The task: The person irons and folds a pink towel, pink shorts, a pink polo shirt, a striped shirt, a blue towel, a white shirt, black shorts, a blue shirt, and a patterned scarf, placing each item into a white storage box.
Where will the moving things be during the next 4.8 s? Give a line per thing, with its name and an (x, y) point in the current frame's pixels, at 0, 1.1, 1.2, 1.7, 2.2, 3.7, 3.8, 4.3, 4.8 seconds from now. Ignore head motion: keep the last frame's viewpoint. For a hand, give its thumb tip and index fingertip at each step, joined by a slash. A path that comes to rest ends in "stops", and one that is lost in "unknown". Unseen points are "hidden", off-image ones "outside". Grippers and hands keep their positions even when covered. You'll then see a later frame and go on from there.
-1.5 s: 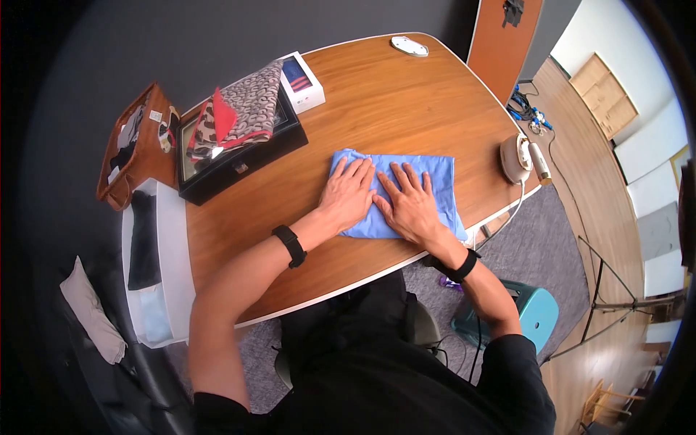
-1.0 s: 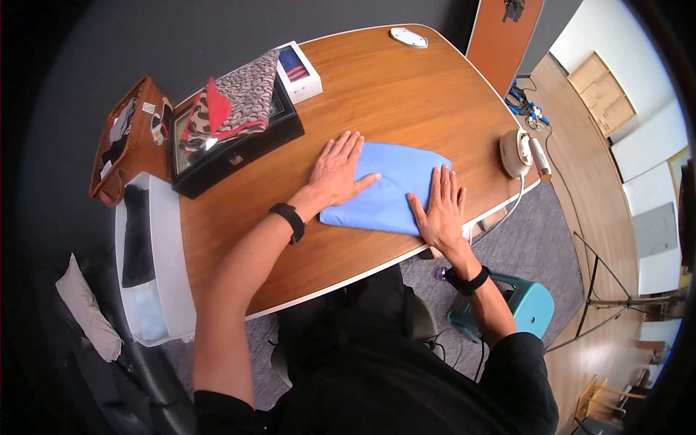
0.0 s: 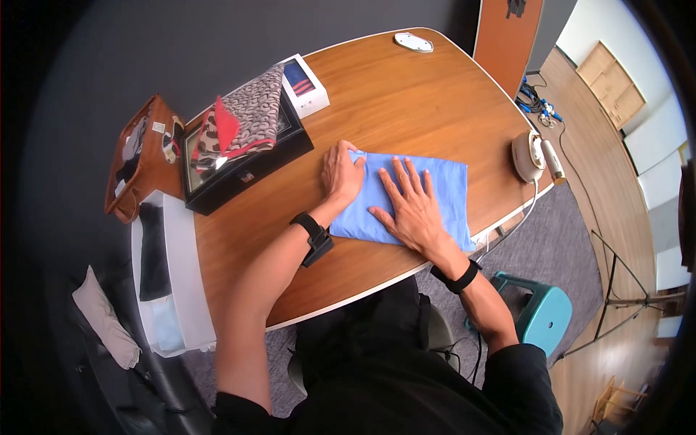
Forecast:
folded blue shirt: (402, 200) (377, 230) (377, 230) (341, 255) (277, 267) (158, 302) stops
left hand: (364, 158)/(353, 150) (304, 210)/(294, 201) (330, 252)/(322, 234) (354, 283)/(341, 263) (303, 287)/(291, 266) (142, 304)/(146, 296) (140, 303)/(144, 298) (132, 301)/(137, 301) (137, 303)/(136, 305)
right hand: (373, 209)/(385, 171) (438, 256)/(442, 261) (422, 268)/(430, 282) (400, 288)/(405, 296) (389, 246)/(390, 260) (385, 243)/(389, 257) (384, 244)/(387, 258) (391, 241)/(393, 249) (389, 245)/(390, 245)

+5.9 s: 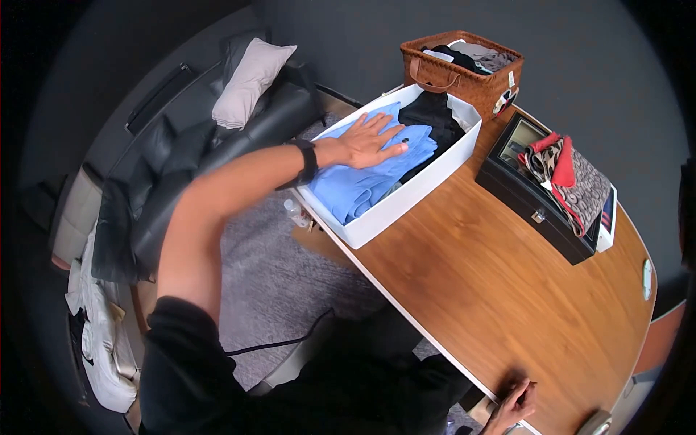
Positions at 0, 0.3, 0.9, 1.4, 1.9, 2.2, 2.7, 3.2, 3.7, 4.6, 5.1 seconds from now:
folded blue shirt: (364, 163) (364, 161) (362, 162) (372, 161) (453, 223) stops
patterned scarf with red trim: (569, 178) (569, 178) (569, 178) (569, 178) (569, 178) (576, 184) (561, 175) (596, 284) (510, 365) (551, 336) (560, 378)
left hand: (404, 149)/(399, 127) (403, 150)/(403, 119) (375, 180)/(377, 151) (414, 174)/(425, 149) (482, 198)/(505, 185) (565, 174)/(565, 145) (551, 154)/(545, 141) (641, 271)/(646, 261) (478, 379)/(490, 357) (564, 275)/(572, 266) (507, 367)/(547, 397)
right hand: (529, 380)/(516, 386) (529, 379)/(517, 385) (528, 379)/(515, 385) (528, 380)/(514, 388) (541, 387)/(526, 393) (537, 390)/(525, 395) (537, 389)/(528, 392) (543, 388)/(532, 387) (548, 392)/(569, 384) (588, 377)/(588, 369) (515, 422)/(524, 405)

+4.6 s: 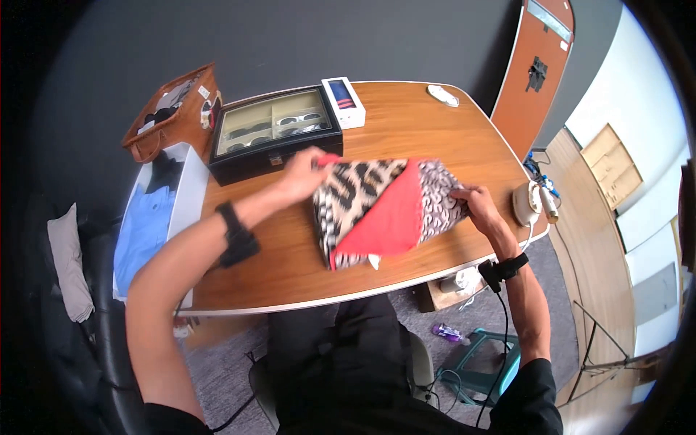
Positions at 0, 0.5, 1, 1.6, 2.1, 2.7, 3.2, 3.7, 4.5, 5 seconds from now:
patterned scarf with red trim: (388, 209) (425, 220) (430, 218) (413, 181) (391, 212) (396, 225) (409, 222) (427, 191) (404, 227) (402, 225)
left hand: (324, 170)/(327, 159) (356, 264)/(411, 243) (391, 219)/(412, 198) (383, 109)/(389, 114) (342, 189)/(329, 192) (354, 314)/(370, 268) (344, 266)/(366, 243) (363, 195)/(375, 176) (379, 321)/(409, 296) (366, 271)/(375, 233)
right hand: (451, 193)/(444, 190) (420, 283)/(397, 269) (439, 257)/(424, 241) (463, 211)/(472, 212) (477, 192)/(483, 193) (470, 196)/(481, 191) (490, 215)/(496, 211) (491, 219)/(503, 207) (504, 227)/(496, 215) (500, 193)/(499, 182)

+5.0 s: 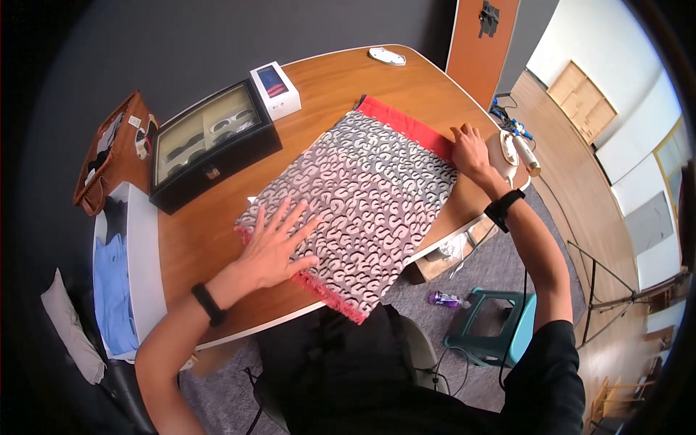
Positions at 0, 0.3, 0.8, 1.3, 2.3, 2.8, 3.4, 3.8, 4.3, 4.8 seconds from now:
patterned scarf with red trim: (353, 201) (355, 200) (352, 205) (341, 206) (341, 206) (344, 202) (326, 212) (339, 207) (349, 202) (365, 172)
small white corded iron: (503, 153) (503, 153) (500, 158) (472, 164) (472, 153) (477, 150) (436, 159) (480, 159) (499, 175) (505, 177)
left hand: (315, 262)/(316, 219) (311, 259)/(313, 215) (333, 317)/(356, 274) (340, 309)/(378, 282) (342, 303)/(374, 279) (317, 306)/(358, 293) (300, 329)/(307, 296) (349, 280)/(347, 249) (456, 239)/(463, 199) (443, 228)/(463, 208)
right hand: (457, 144)/(454, 132) (412, 199)/(413, 169) (502, 149)/(516, 134) (487, 175)/(482, 149) (462, 154)/(475, 141) (473, 152)/(481, 132) (431, 161)/(437, 132) (484, 162)/(488, 133) (512, 177)/(517, 145) (505, 178)/(515, 151)

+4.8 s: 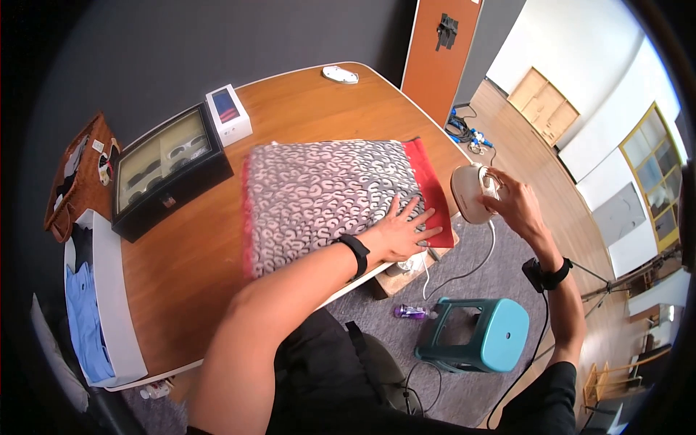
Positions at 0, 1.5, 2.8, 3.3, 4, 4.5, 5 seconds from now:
patterned scarf with red trim: (339, 199) (362, 196) (360, 196) (372, 188) (366, 193) (360, 196) (350, 199)
small white corded iron: (475, 192) (474, 184) (471, 161) (435, 193) (437, 185) (455, 189) (380, 200)
left hand: (422, 250)/(439, 230) (402, 280)/(417, 254) (378, 268)/(367, 218) (377, 254)/(366, 204) unknown
right hand: (483, 200)/(491, 172) (473, 186)/(481, 168) (472, 164)/(475, 143) (441, 198)/(441, 164) (435, 186)/(444, 163) (456, 193)/(456, 162) (388, 208)/(381, 171)

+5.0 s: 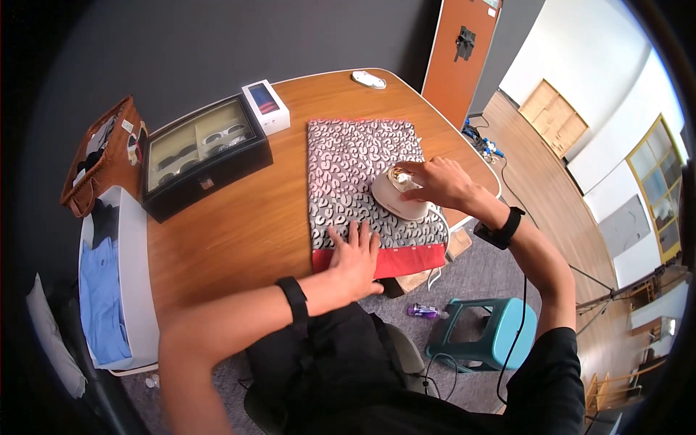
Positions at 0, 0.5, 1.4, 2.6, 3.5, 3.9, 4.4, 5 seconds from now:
patterned scarf with red trim: (372, 190) (374, 196) (354, 209) hidden hidden hidden hidden (342, 215)
small white corded iron: (399, 191) (432, 170) (405, 198) (410, 173) (420, 150) (345, 171) (391, 133) (338, 140)
left hand: (380, 286)/(372, 234) (383, 283)/(382, 239) (306, 285)/(320, 240) unknown
right hand: (406, 198)/(401, 166) (433, 171)/(436, 147) (410, 205)/(406, 171) (411, 178)/(409, 147) (415, 150)/(423, 137) (344, 174)/(342, 147) (384, 132)/(395, 120) (333, 143)/(339, 123)

